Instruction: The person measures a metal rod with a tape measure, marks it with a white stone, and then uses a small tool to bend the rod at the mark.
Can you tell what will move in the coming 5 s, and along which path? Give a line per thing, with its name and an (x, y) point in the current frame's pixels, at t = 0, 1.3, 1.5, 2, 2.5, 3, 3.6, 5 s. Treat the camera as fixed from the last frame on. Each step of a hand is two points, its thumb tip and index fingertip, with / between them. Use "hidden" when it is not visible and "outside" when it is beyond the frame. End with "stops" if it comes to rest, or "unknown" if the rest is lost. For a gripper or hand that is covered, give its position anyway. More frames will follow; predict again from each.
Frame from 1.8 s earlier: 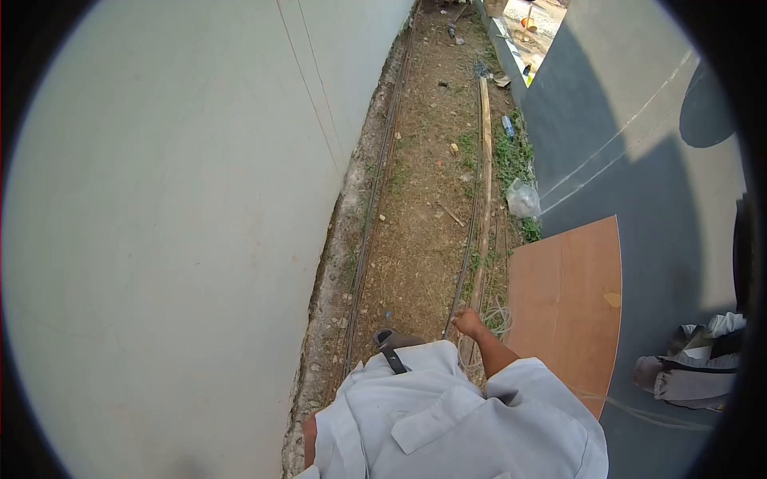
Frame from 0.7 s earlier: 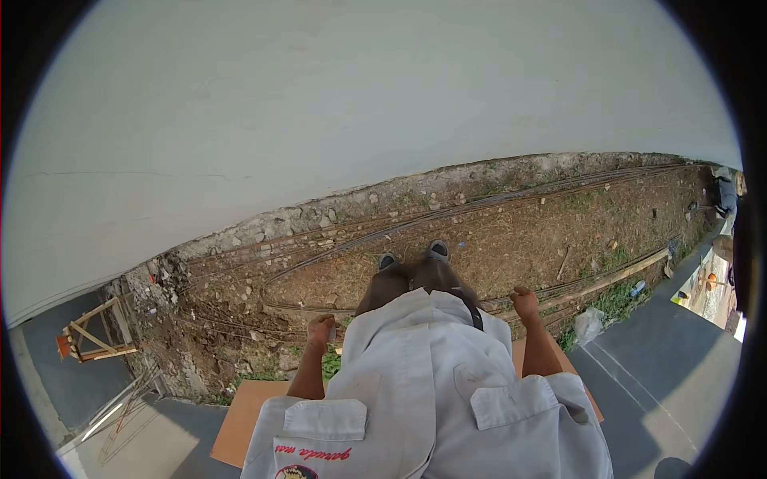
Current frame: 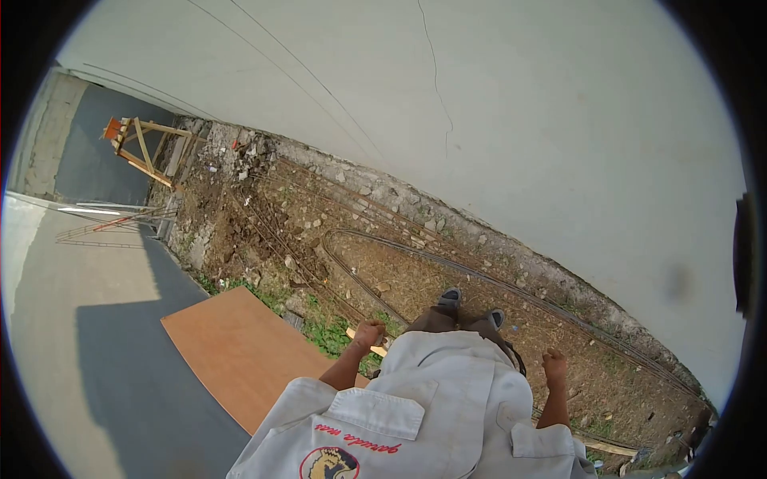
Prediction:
small white stone: hidden (643, 323) (622, 345) (664, 373) (685, 388) (698, 398) hidden hidden
left hand: (384, 327)/(385, 324) (653, 321)/(655, 314) (632, 346)/(632, 341) (666, 380)/(665, 376) (686, 396)/(686, 393) (700, 398)/(700, 394) unknown
right hand: (546, 355)/(550, 349) (527, 455)/(525, 454) (551, 460)/(550, 459) (561, 463)/(559, 463) (576, 462)/(573, 464) (650, 464)/(649, 463) (665, 447)/(663, 447) (653, 413)/(652, 414)

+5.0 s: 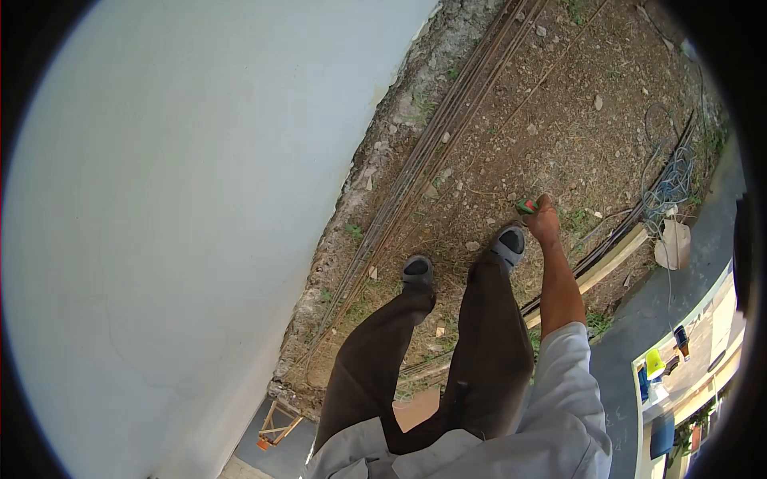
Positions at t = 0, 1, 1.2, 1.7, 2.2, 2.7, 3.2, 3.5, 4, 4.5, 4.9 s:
green tape measure with yellow blade: (527, 207) (402, 469) (327, 465) (317, 469) (320, 461) (302, 454) (271, 438) (285, 439) (290, 440) (272, 433) (277, 426)
small white stone: hidden outside hidden hidden hidden hidden (326, 477) (308, 461) (309, 454) (295, 442) (282, 432)
left hand: outside/(148, 478) outside outside outside outside/(327, 478) (318, 477)/(323, 477) (321, 476)/(323, 474) (305, 460)/(306, 457) (304, 453)/(306, 452) (290, 441)/(292, 439) (276, 430)/(278, 429)
right hand: (520, 222)/(533, 209) outside outside outside outside/(313, 474) (300, 468)/(302, 462) (274, 438)/(277, 433) (283, 448)/(286, 443) (289, 449)/(289, 443) (274, 433)/(275, 429) (275, 436)/(275, 431)

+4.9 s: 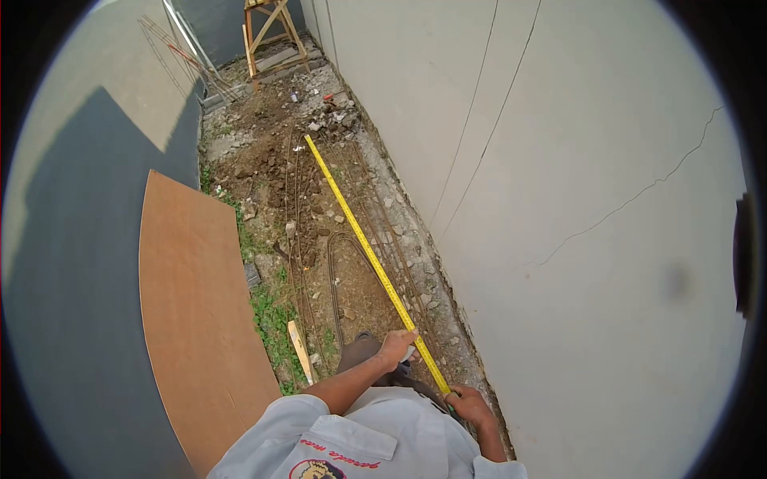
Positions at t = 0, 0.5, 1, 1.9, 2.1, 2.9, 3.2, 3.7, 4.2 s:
green tape measure with yellow blade: (452, 398) (494, 409) (444, 346) (453, 350) (453, 350) (448, 331) (446, 332) (441, 330) (435, 323)
small white stone: (407, 353) (385, 250) hidden hidden hidden hidden hidden hidden hidden
left hand: (417, 331)/(419, 342) (390, 228)/(392, 236) (401, 241)/(401, 250) (366, 242)/(364, 249) (336, 257)/(336, 263) (307, 263)/(306, 266) stops
right hand: (448, 399)/(450, 391) (496, 427)/(493, 424) (454, 372)/(460, 370) (452, 351)/(454, 351) (451, 349)/(453, 348) (448, 331)/(448, 331) (446, 333)/(446, 333) (443, 335)/(443, 335) (437, 328)/(438, 331)

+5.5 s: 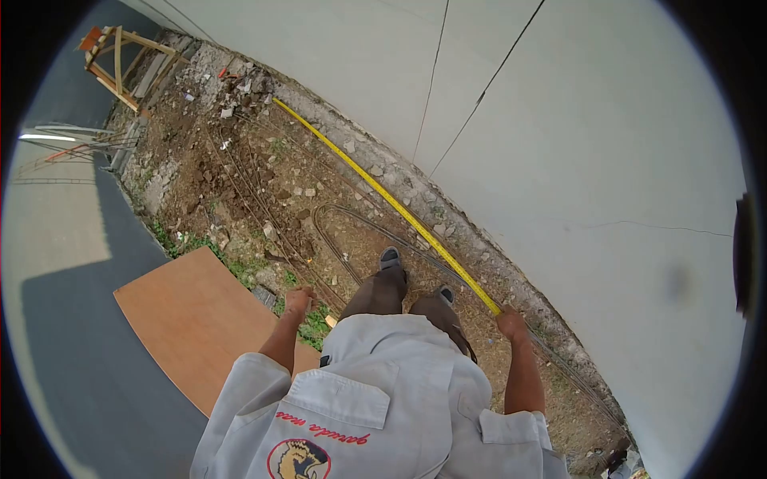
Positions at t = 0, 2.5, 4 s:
green tape measure with yellow blade: (499, 314) hidden (550, 357)
left hand: (311, 286)/(313, 289) (423, 402)/(427, 404) (428, 413)/(428, 414)

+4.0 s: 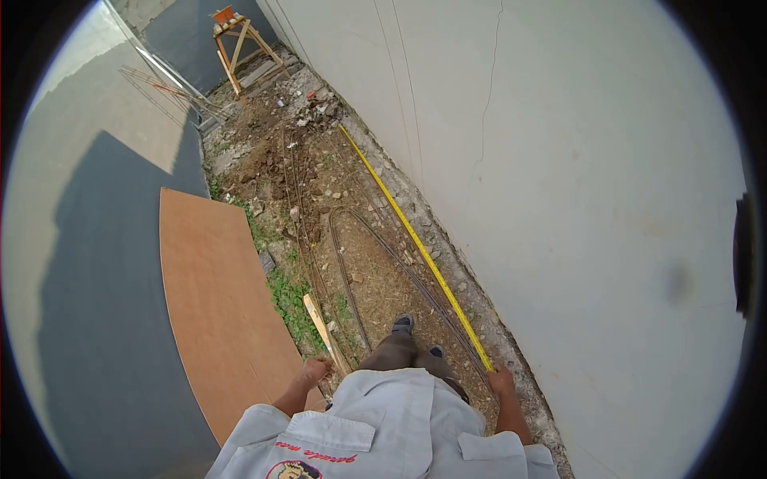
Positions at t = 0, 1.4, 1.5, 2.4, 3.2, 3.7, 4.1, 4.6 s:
green tape measure with yellow blade: (493, 372) (510, 382) (509, 382) (504, 391) (504, 389) (494, 395) (495, 387) (495, 378)
left hand: (332, 363)/(332, 365) (377, 365)/(365, 363) (377, 364)/(365, 362) (370, 353)/(361, 348) (367, 379)/(360, 374) (382, 321)/(380, 319) (414, 327)/(413, 328) (435, 331)/(437, 327)
right hand: (488, 373)/(494, 367) (505, 384)/(512, 375) (505, 384)/(512, 375) (498, 392)/(508, 383) (497, 391)/(509, 383) (489, 397)/(497, 390) (492, 390)/(498, 383) (491, 380)/(497, 374)

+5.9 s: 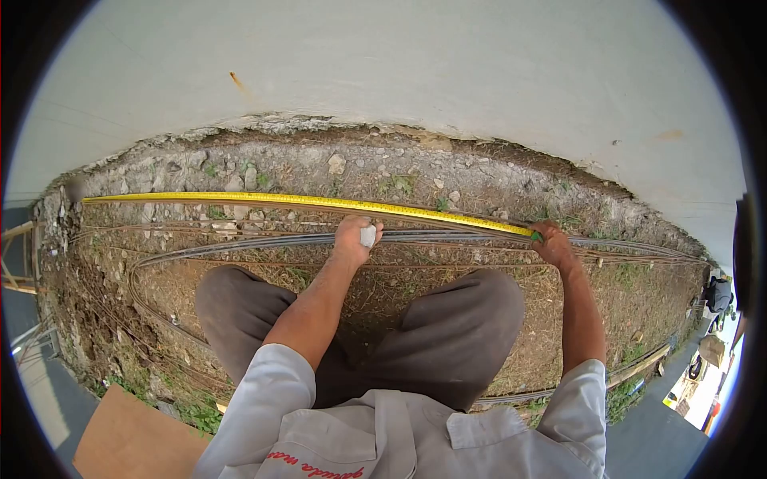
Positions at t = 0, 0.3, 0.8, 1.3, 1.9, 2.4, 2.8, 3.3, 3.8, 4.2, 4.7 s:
green tape measure with yellow blade: (536, 236) (533, 236) (530, 234) (533, 228) (536, 222) (538, 219) (538, 216) (537, 216) (533, 224) (526, 239) (544, 235)
small white stone: (368, 236) (368, 237) (390, 243) (395, 226) (403, 218) (422, 212) (425, 207) (423, 218) (413, 251) (392, 279) (392, 279)
left hand: (367, 220)/(364, 215) (368, 220)/(365, 218) (393, 229)/(394, 226) (406, 229)/(402, 220) (407, 226)/(397, 214) (429, 222)/(419, 206) (432, 212)/(421, 201) (429, 224)/(417, 211) (417, 258)/(406, 247) (406, 254)/(393, 246) (298, 197)/(314, 189)
right hand: (535, 245)/(533, 227) (531, 243)/(529, 227) (528, 243)/(526, 227) (533, 237)/(529, 220) (536, 230)/(533, 214) (538, 226)/(536, 210) (538, 223)/(535, 206) (537, 224)/(534, 207) (534, 232)/(531, 215) (524, 247)/(525, 230) (542, 244)/(534, 229)

